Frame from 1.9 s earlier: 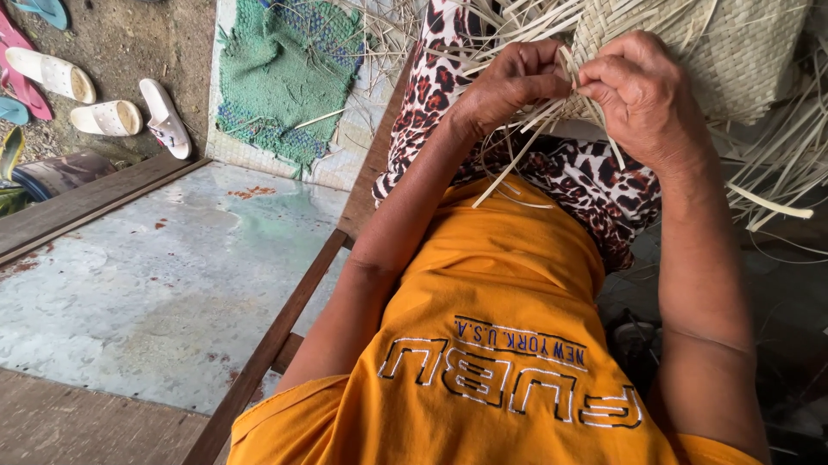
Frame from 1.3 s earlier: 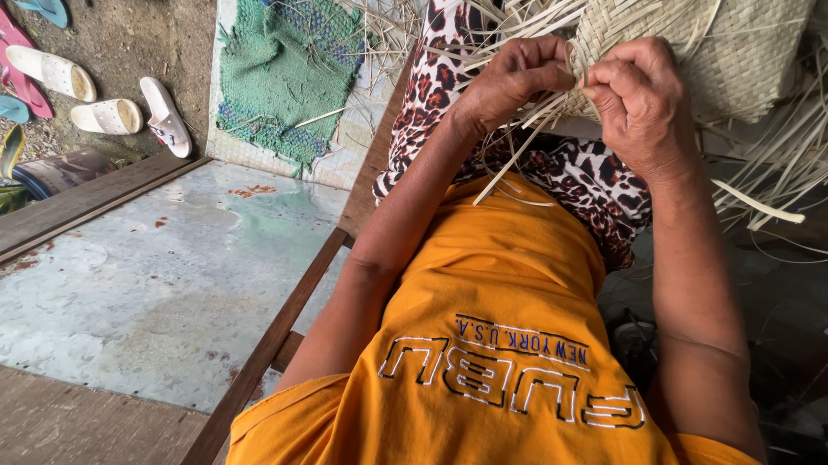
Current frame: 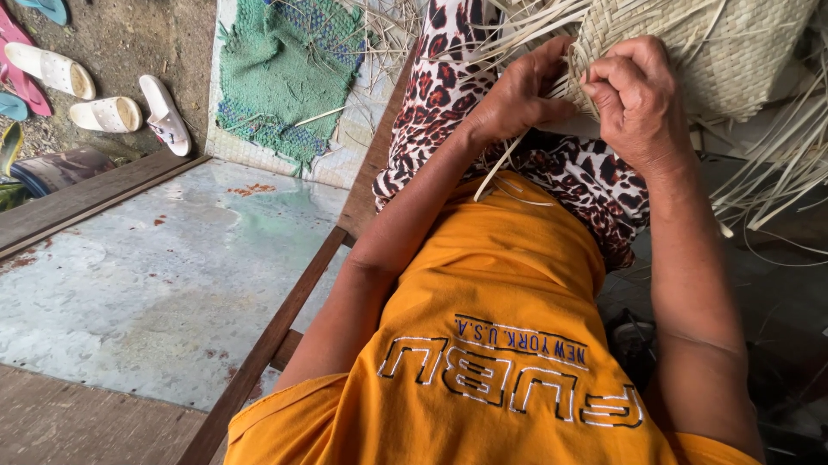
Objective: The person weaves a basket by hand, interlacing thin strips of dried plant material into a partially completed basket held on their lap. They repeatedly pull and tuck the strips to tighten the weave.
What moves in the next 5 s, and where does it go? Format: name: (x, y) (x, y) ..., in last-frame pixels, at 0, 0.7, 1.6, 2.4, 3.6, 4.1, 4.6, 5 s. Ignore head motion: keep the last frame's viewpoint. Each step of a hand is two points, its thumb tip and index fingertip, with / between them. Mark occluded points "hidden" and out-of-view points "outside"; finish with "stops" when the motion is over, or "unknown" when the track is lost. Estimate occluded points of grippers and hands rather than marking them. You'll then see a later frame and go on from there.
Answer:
partially woven straw basket: (692, 39) (703, 36) (716, 43) (731, 52) (739, 53) (712, 49) (698, 45) (697, 44)
left hand: (576, 113)/(596, 54) (593, 110)/(592, 74) (601, 118)/(612, 52) (606, 125)/(607, 82) (604, 126)/(598, 94) (579, 107)/(591, 58) (572, 89)/(575, 46) (566, 83)/(572, 45)
right hand: (591, 77)/(594, 77) (602, 71)/(605, 71) (619, 77)/(618, 73) (617, 83)/(613, 88) (598, 96)/(607, 87) (583, 90)/(606, 84) (577, 89)/(595, 76) (574, 85)/(586, 95)

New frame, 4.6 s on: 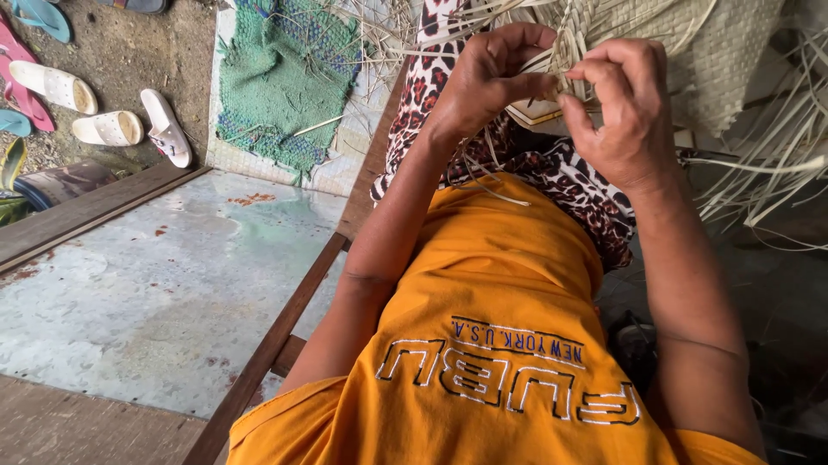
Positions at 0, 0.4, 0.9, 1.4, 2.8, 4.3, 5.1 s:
partially woven straw basket: (679, 41) (678, 41) (674, 38) (662, 38) (645, 29) (666, 18) (648, 15)
left hand: (559, 88)/(561, 46) (553, 82)/(557, 46) (565, 85)/(556, 57) (552, 65)/(543, 35) (531, 74)/(536, 48) (542, 88)/(516, 27) (521, 64)/(516, 55)
right hand: (565, 89)/(581, 75) (562, 84)/(574, 94) (554, 90)/(563, 100) (565, 126)/(569, 133) (539, 75)/(537, 84) (542, 38)/(545, 49) (521, 22)/(525, 26)

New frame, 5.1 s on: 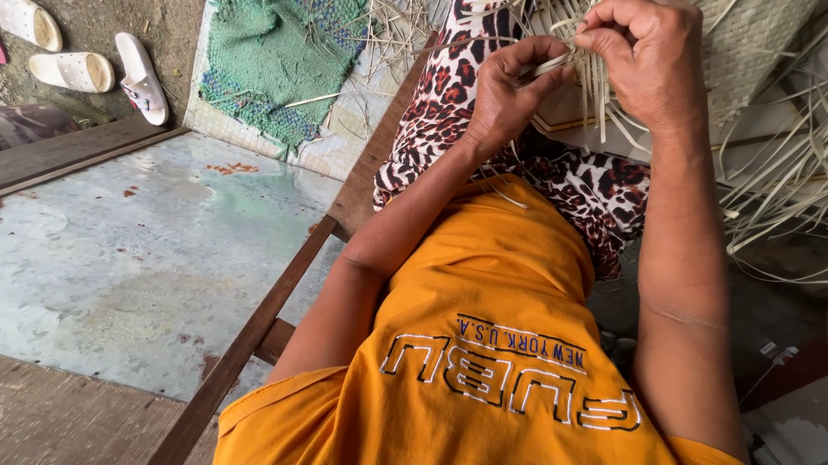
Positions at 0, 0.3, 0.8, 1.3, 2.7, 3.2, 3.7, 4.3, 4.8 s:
partially woven straw basket: (712, 39) (718, 43) (725, 43) (688, 58) (711, 55) (708, 57) (704, 61) (704, 75) (706, 74)
left hand: (572, 69)/(568, 58) (573, 70)/(571, 62) (574, 70)/(575, 62) (573, 65)/(578, 47) (583, 55)/(590, 61) (583, 58)/(574, 72) (576, 35)/(576, 44) (599, 72)/(595, 88) (594, 75)/(594, 63)
right hand: (579, 25)/(583, 30) (579, 28)/(584, 29) (579, 34)/(587, 32) (577, 28)/(592, 44) (576, 60)/(589, 73) (576, 90)/(582, 102) (580, 150)/(581, 159) (587, 109)/(595, 113) (590, 110)/(584, 109)

